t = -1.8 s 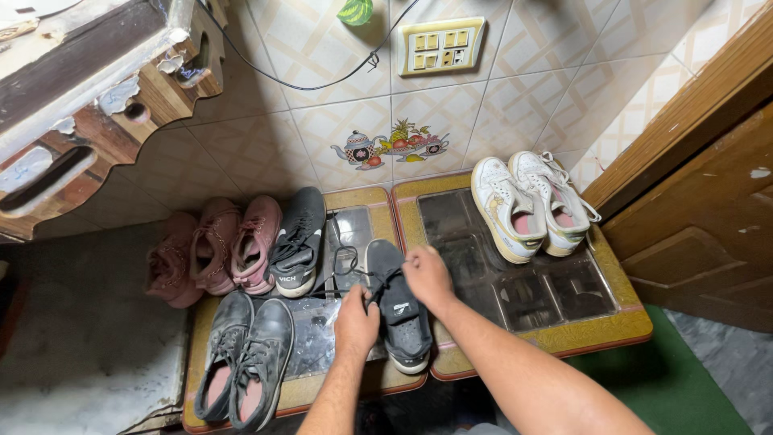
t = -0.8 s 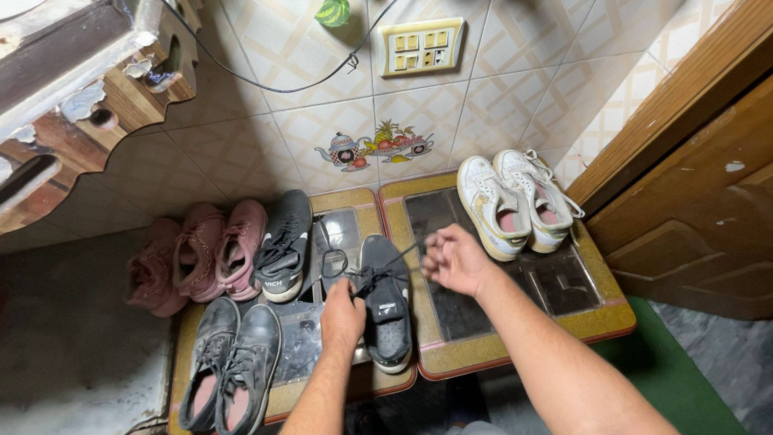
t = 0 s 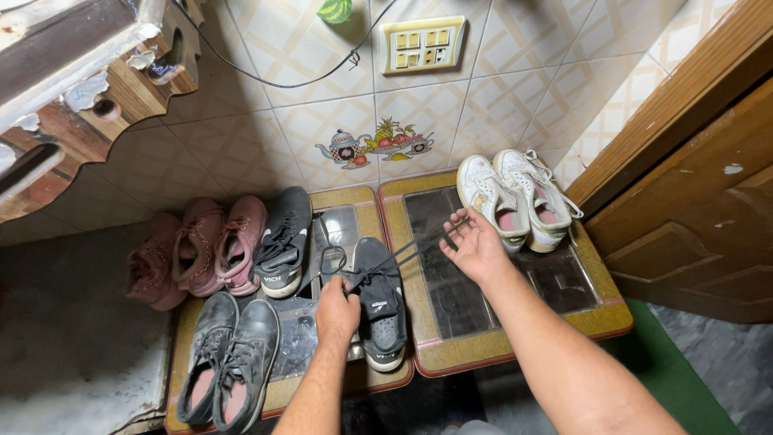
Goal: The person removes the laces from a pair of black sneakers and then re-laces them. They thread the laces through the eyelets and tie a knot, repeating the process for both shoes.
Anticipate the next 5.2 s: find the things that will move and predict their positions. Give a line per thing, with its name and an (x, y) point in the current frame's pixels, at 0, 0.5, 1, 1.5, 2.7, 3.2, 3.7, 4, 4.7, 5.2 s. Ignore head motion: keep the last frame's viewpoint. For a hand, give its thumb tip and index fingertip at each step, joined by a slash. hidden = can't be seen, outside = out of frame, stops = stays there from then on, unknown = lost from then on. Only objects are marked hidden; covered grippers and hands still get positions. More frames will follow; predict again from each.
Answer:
black shoelace: (389, 263) (393, 264) (401, 248) (393, 263) (385, 269) (384, 274) (380, 273) (352, 252) (348, 272) (337, 260)
left hand: (350, 297)/(345, 288) (349, 297)/(344, 286) (344, 296)/(337, 286) (353, 292)/(354, 282) (365, 275)/(365, 267) (363, 275)/(358, 272) (373, 285)/(365, 271) (332, 240)/(338, 240) (354, 270)/(346, 278) (330, 270)/(310, 256)
right hand: (469, 213)/(465, 219) (478, 212)/(476, 222) (462, 230)/(458, 233) (386, 293)/(391, 289) (396, 288)/(394, 277) (389, 291)/(384, 280) (403, 279)/(398, 270) (414, 278)/(411, 269) stops

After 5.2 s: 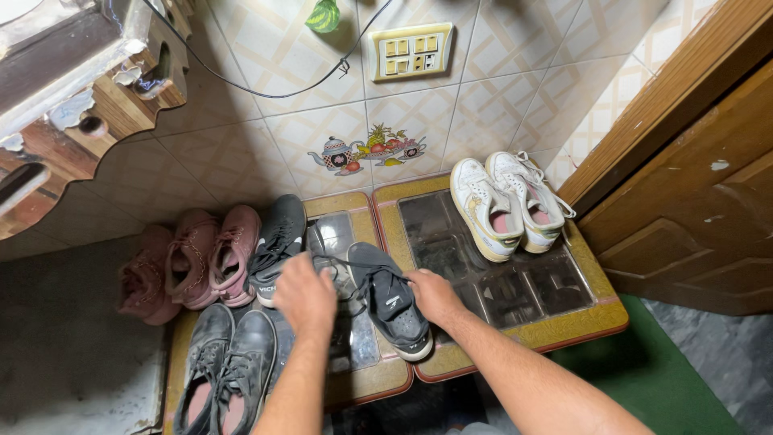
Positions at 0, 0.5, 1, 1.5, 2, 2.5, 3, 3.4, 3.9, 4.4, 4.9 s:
black sneaker: (389, 301) (390, 303) (397, 302) (394, 305) (382, 300) (389, 306) (381, 302) (365, 299) (362, 297) (373, 297) (369, 297)
black shoelace: (332, 263) (339, 272) (322, 266) (322, 266) (363, 270) (372, 286) (369, 276) (383, 263) (397, 251) (359, 272) (410, 295)
left hand: (326, 274)/(305, 260) (318, 255)/(318, 252) (380, 287)/(372, 285) (385, 306)/(374, 289) (364, 305)/(347, 286) (368, 302)/(362, 282) (356, 298)/(352, 276) (341, 296)/(335, 279) (337, 294)/(330, 276) (351, 290)/(347, 269) (344, 295)/(339, 275)
right hand: (413, 284)/(406, 275) (412, 286)/(403, 276) (411, 288)/(409, 275) (394, 285)/(391, 264) (377, 257)/(375, 252) (384, 288)/(388, 297) (402, 264)/(395, 273) (451, 217)/(450, 228) (470, 216)/(468, 211) (374, 275)/(371, 261) (425, 236)/(446, 208)

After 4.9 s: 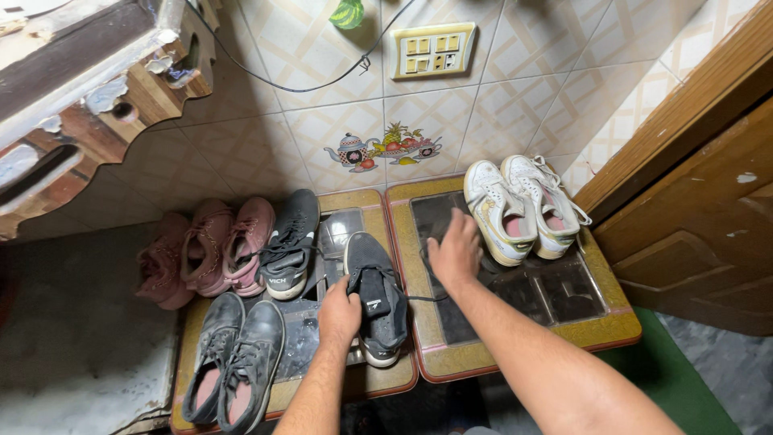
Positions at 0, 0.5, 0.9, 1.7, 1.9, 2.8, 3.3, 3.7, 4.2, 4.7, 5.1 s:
black sneaker: (376, 298) (381, 304) (377, 306) (386, 311) (385, 311) (385, 312) (383, 315) (383, 312) (388, 314) (382, 313) (367, 305)
black shoelace: (417, 297) (372, 275) (390, 260) (408, 261) (381, 267) (377, 275) (375, 280) (402, 258) (419, 245) stops
left hand: (350, 295)/(347, 275) (358, 299)/(355, 276) (356, 303)/(346, 277) (366, 314)/(353, 273) (366, 311)/(359, 277) (363, 310)/(363, 284) (362, 312)/(361, 286) (359, 312)/(357, 288) (365, 312)/(364, 286) (359, 310)/(356, 288) (343, 305)/(340, 284)
right hand: (433, 239)/(456, 212) (384, 268)/(386, 266) (402, 248)/(404, 240) (422, 241)/(426, 235) (400, 260)/(396, 249) (395, 266)/(396, 261) (385, 278)/(375, 266) (423, 223)/(427, 216) (387, 273)/(383, 272) (387, 281)/(388, 274) (441, 240)/(439, 246)

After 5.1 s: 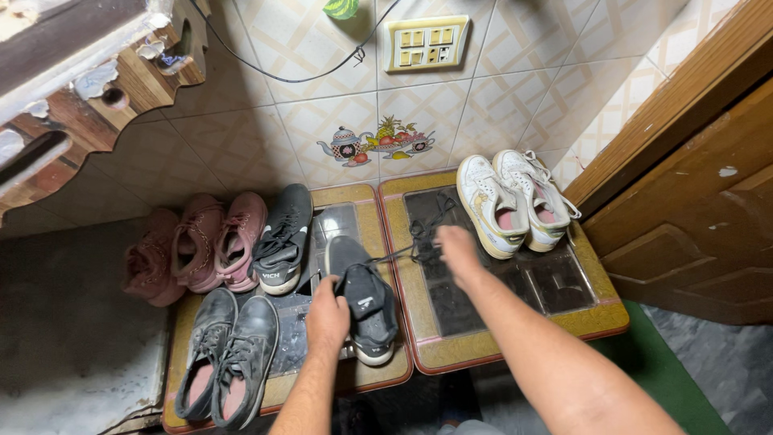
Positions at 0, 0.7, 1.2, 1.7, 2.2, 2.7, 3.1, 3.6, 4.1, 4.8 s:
black sneaker: (364, 300) (370, 298) (366, 297) (361, 295) (368, 295) (363, 293) (370, 295) (366, 297) (374, 284) (396, 287)
black shoelace: (419, 243) (418, 233) (393, 260) (407, 248) (412, 243) (423, 245) (429, 240) (431, 250) (425, 271) (424, 255)
left hand: (340, 299)/(336, 279) (346, 296)/(342, 276) (340, 295)/(337, 276) (335, 297)/(331, 276) (346, 295)/(342, 274) (338, 292)/(334, 271) (350, 293)/(348, 272) (341, 295)/(336, 276) (358, 293)/(350, 271) (411, 257)/(411, 263)
right hand: (436, 235)/(434, 241) (385, 273)/(385, 271) (402, 254)/(399, 247) (415, 229)/(413, 231) (376, 275)/(382, 268) (448, 220)/(446, 218) (384, 272)/(388, 260) (447, 215)/(443, 219) (431, 295)/(421, 260) (441, 237)/(439, 240)

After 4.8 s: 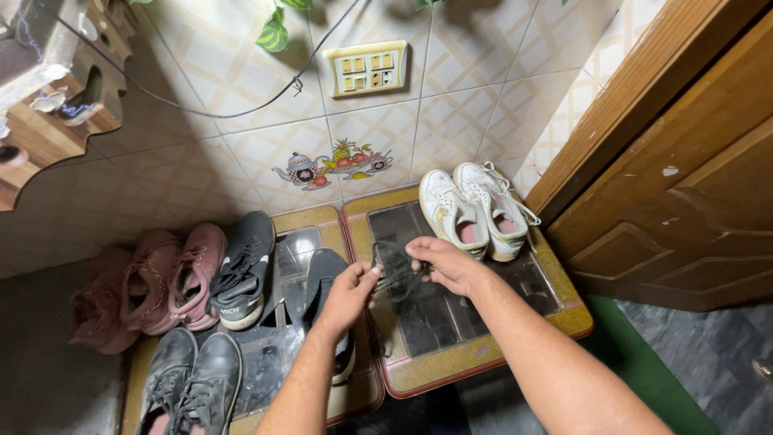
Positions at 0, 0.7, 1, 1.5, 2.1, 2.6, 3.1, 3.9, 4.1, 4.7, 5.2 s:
black shoelace: (394, 268) (400, 269) (395, 267) (387, 255) (375, 248) (390, 240) (392, 271) (361, 247) (395, 253) (390, 249) (409, 242)
left hand: (380, 271)/(382, 278) (379, 249)/(386, 256) (320, 248)/(299, 252) (309, 254)/(311, 244) (348, 258)/(353, 241) (373, 269)/(379, 270) (385, 231)/(386, 233) (314, 221)/(314, 228) (376, 255)/(363, 224) (405, 244)/(401, 235) (400, 260)/(399, 263)
right hand: (410, 250)/(409, 253) (394, 284)/(384, 245) (397, 259)/(398, 263) (410, 250)/(413, 251) (391, 227)/(393, 229) (411, 184)/(412, 184) (377, 262)/(368, 225) (382, 252)/(383, 257) (384, 257)/(383, 251) (373, 218)/(374, 214) (393, 246)/(392, 255)

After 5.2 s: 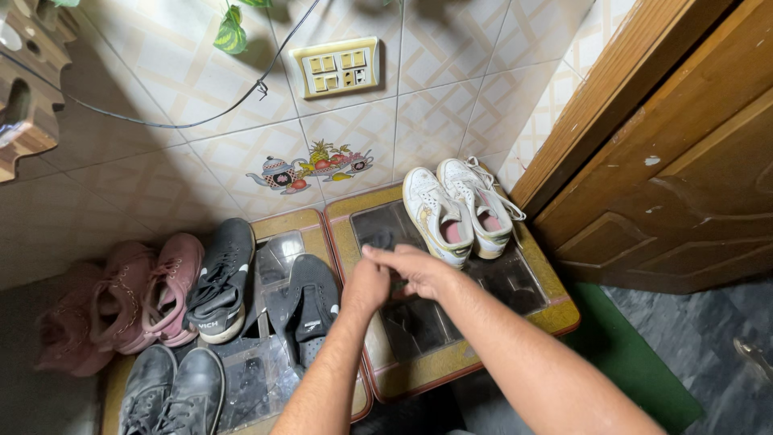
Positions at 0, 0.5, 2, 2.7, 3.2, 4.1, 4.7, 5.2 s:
black sneaker: (309, 314) (309, 314) (309, 314) (330, 288) (350, 249) (356, 244) (368, 245) (368, 245)
black shoelace: (385, 251) (397, 240) (378, 215) stops
black sneaker: (222, 280) (222, 280) (222, 280) (222, 280) (222, 280) (222, 280) (221, 277) (227, 311)
left hand: (382, 264)/(382, 266) (399, 256)/(401, 257) (344, 278)/(341, 262) (315, 286)/(308, 271) (335, 251)/(331, 240) (344, 241)/(335, 230) (257, 312)/(250, 290) (264, 355)/(258, 341)
right hand: (372, 252)/(373, 260) (394, 221)/(395, 221) (352, 259)/(347, 254) (353, 277)/(354, 264) (370, 242)/(372, 232) (373, 247)/(379, 232) (303, 301)/(295, 297) (278, 330)/(288, 309)

